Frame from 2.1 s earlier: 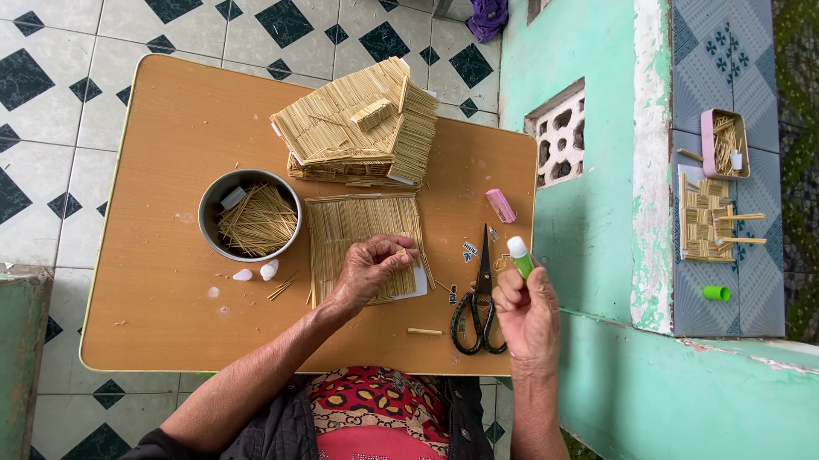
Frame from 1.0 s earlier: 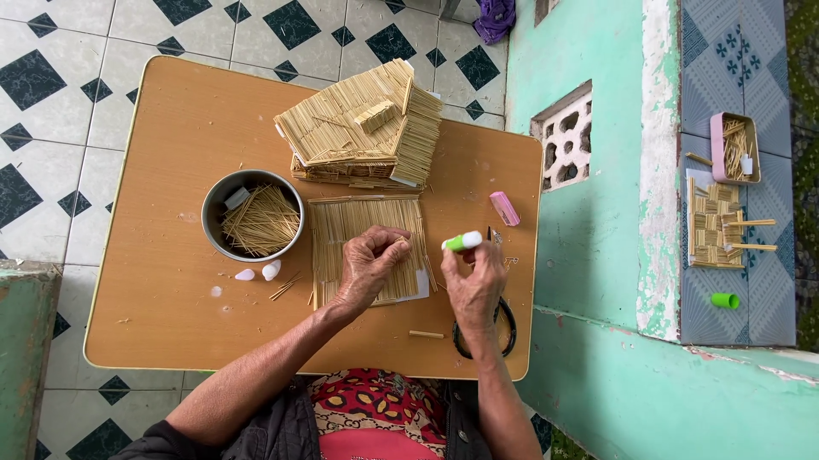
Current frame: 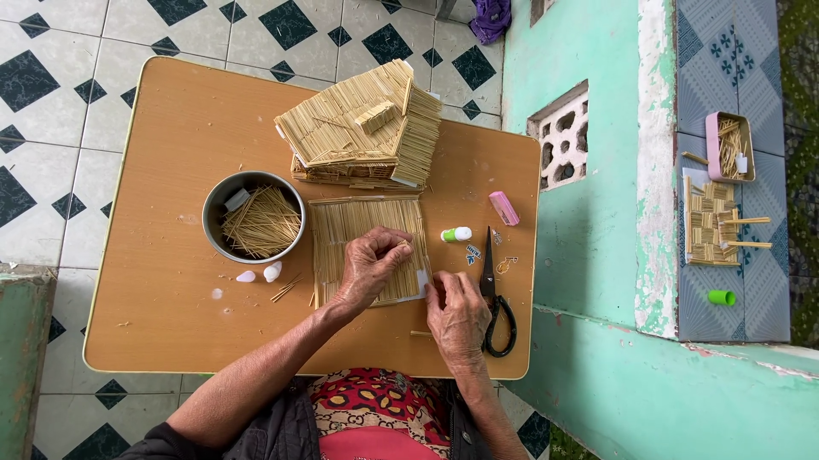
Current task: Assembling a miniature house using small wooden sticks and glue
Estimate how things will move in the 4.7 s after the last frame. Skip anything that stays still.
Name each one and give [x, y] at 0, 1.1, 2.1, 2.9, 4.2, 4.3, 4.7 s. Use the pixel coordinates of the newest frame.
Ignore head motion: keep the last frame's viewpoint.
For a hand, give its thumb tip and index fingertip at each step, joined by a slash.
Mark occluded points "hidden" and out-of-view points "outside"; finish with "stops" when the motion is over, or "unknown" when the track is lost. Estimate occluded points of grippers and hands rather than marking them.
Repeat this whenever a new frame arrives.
small bunch of wooden sticks: [404, 244] [404, 243] [404, 244] [416, 248] [420, 275] [420, 275] [401, 258]
left hand: [411, 247]/[411, 253] [412, 246]/[411, 252] [411, 246]/[410, 251] [425, 251]/[425, 254] [425, 272]/[425, 281] [425, 274]/[425, 281] [405, 256]/[406, 263]
right hand: [429, 283]/[437, 278] [426, 279]/[429, 271] [426, 274]/[429, 267] [444, 273]/[445, 269] [430, 287]/[432, 305] [428, 287]/[430, 306] [433, 294]/[438, 307]

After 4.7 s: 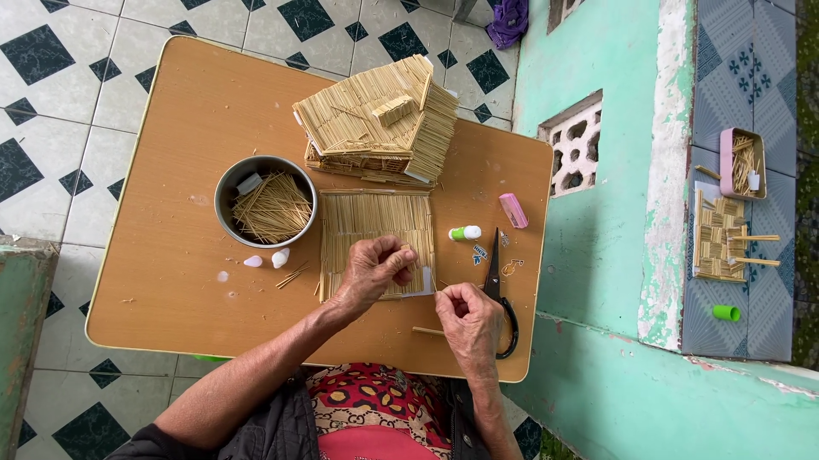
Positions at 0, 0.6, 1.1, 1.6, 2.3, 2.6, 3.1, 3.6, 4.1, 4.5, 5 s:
small bunch of wooden sticks: [409, 253] [397, 255] [398, 256] [399, 255] [398, 254] [398, 254] [399, 255] [403, 257] [424, 266] stops
left hand: [414, 251]/[414, 258] [400, 255]/[402, 263] [402, 254]/[404, 263] [403, 255]/[404, 265] [401, 256]/[400, 267] [402, 257]/[400, 266] [402, 257]/[403, 266] [406, 260]/[407, 268] [431, 267]/[429, 273] stops
right hand: [439, 290]/[444, 303] [427, 290]/[435, 300] [428, 287]/[435, 297] [439, 282]/[437, 288] [437, 290]/[426, 281] [436, 292]/[428, 282] [436, 294]/[427, 284] [438, 290]/[432, 281] [430, 274]/[434, 280] [430, 272]/[430, 284] [433, 274]/[437, 288]

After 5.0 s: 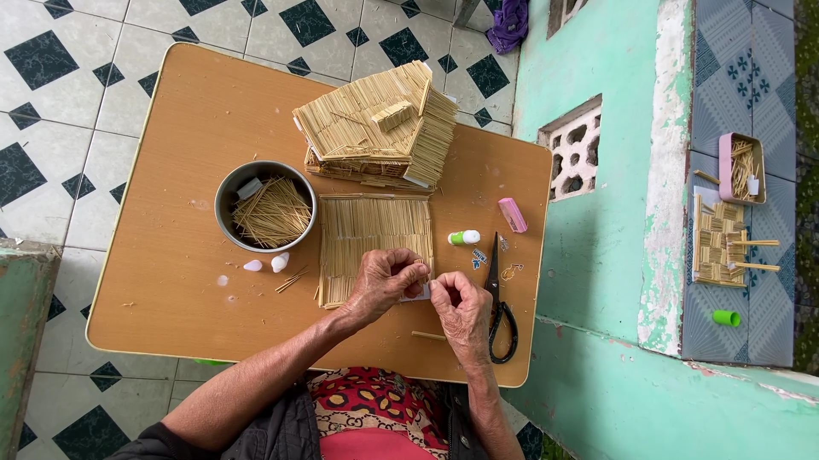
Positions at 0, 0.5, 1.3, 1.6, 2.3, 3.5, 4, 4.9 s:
small bunch of wooden sticks: [422, 266] [417, 259] [403, 253] stops
left hand: [426, 268]/[425, 273] [422, 260]/[422, 265] [408, 254]/[409, 259] [409, 255]/[410, 260] [408, 257]/[408, 268] [415, 255]/[415, 260] stops

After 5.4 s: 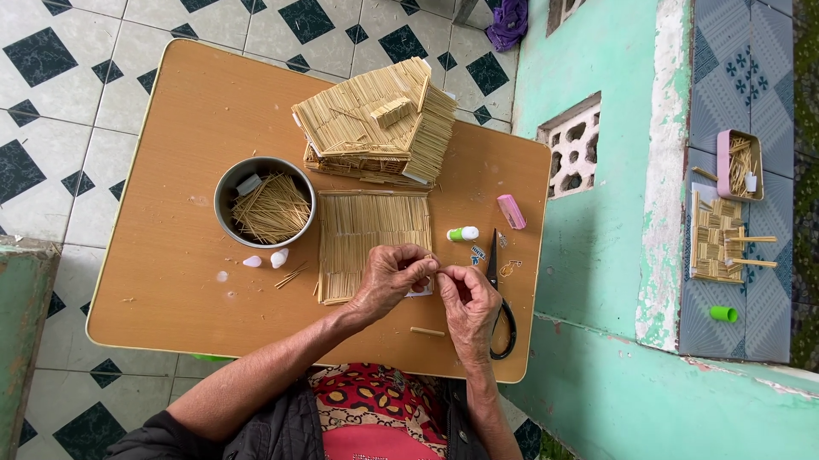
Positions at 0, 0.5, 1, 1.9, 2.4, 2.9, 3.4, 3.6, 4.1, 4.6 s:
small bunch of wooden sticks: [433, 262] [441, 263] [443, 269] [451, 276] [442, 262] [438, 264] [407, 250] stops
thin wooden stick: [438, 270] [447, 269] [450, 279] [454, 289] [457, 278] [454, 276] [436, 286] [435, 285] stops
left hand: [439, 262]/[438, 263] [446, 262]/[446, 264] [448, 269]/[448, 272] [456, 269]/[452, 272] [446, 260]/[444, 263] [445, 265]/[443, 271] [408, 249]/[410, 253] stops
right hand: [440, 271]/[442, 274] [449, 274]/[450, 283] [458, 283]/[461, 292] [469, 284]/[470, 292] [468, 283]/[471, 293] [471, 279]/[468, 282] [441, 286]/[442, 288] [440, 285]/[442, 288] [438, 285]/[440, 290] [434, 286]/[437, 290]

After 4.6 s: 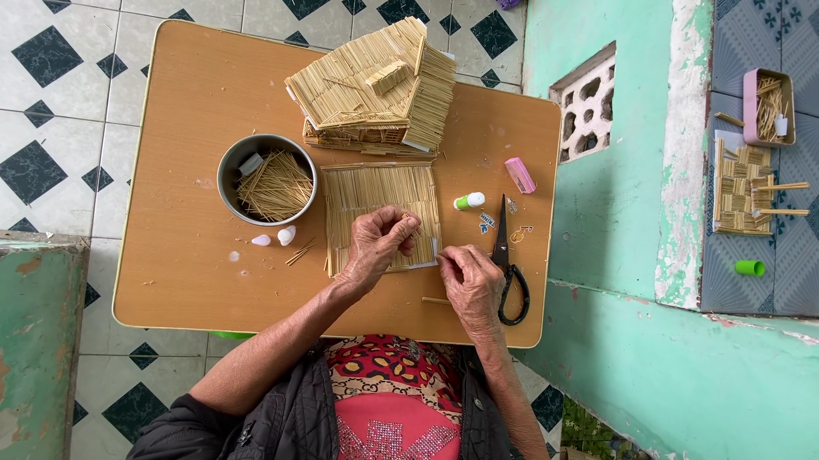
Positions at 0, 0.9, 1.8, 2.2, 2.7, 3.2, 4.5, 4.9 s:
small bunch of wooden sticks: [412, 218] [412, 221] [412, 221] [415, 223] [416, 225] [449, 252] [412, 228] [412, 226]
thin wooden stick: hidden hidden hidden hidden hidden [455, 241] [436, 254] [434, 251]
left hand: [416, 219]/[418, 223] [414, 221]/[418, 224] [415, 220]/[419, 224] [418, 223]/[421, 227] [419, 224]/[421, 229] [452, 250]/[453, 253] [417, 228]/[419, 232] [417, 227]/[419, 231]
right hand: [439, 253]/[443, 257] [439, 239]/[442, 241] [445, 249]/[446, 251] [444, 255]/[446, 258] [443, 254]/[444, 257] [465, 245]/[464, 241] [443, 262]/[451, 269] [437, 259]/[447, 267]

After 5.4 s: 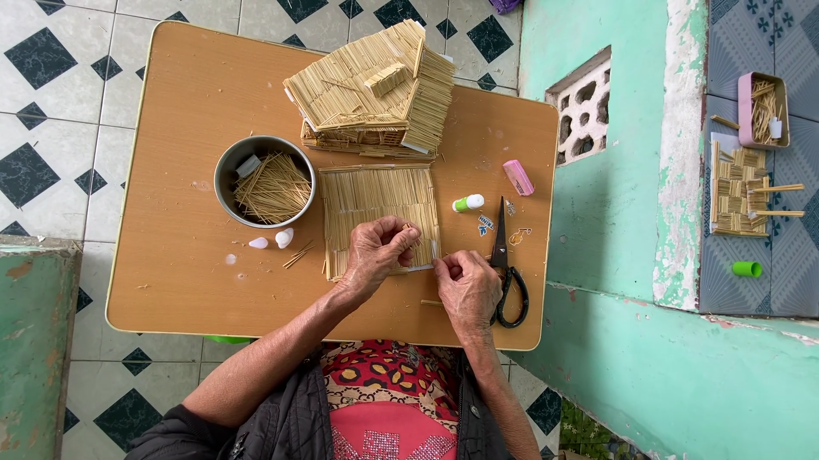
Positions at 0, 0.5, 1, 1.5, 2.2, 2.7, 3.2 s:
small bunch of wooden sticks: [411, 229] [437, 241] [419, 229] [412, 230] stops
left hand: [416, 231]/[418, 235] [445, 242]/[443, 242] [422, 229]/[422, 232] [415, 230]/[417, 234] stops
right hand: [436, 260]/[446, 268] [446, 250]/[451, 254] [455, 257]/[458, 265] [447, 267]/[455, 277] [444, 271]/[452, 279] [443, 259]/[449, 270] [438, 261]/[447, 272]

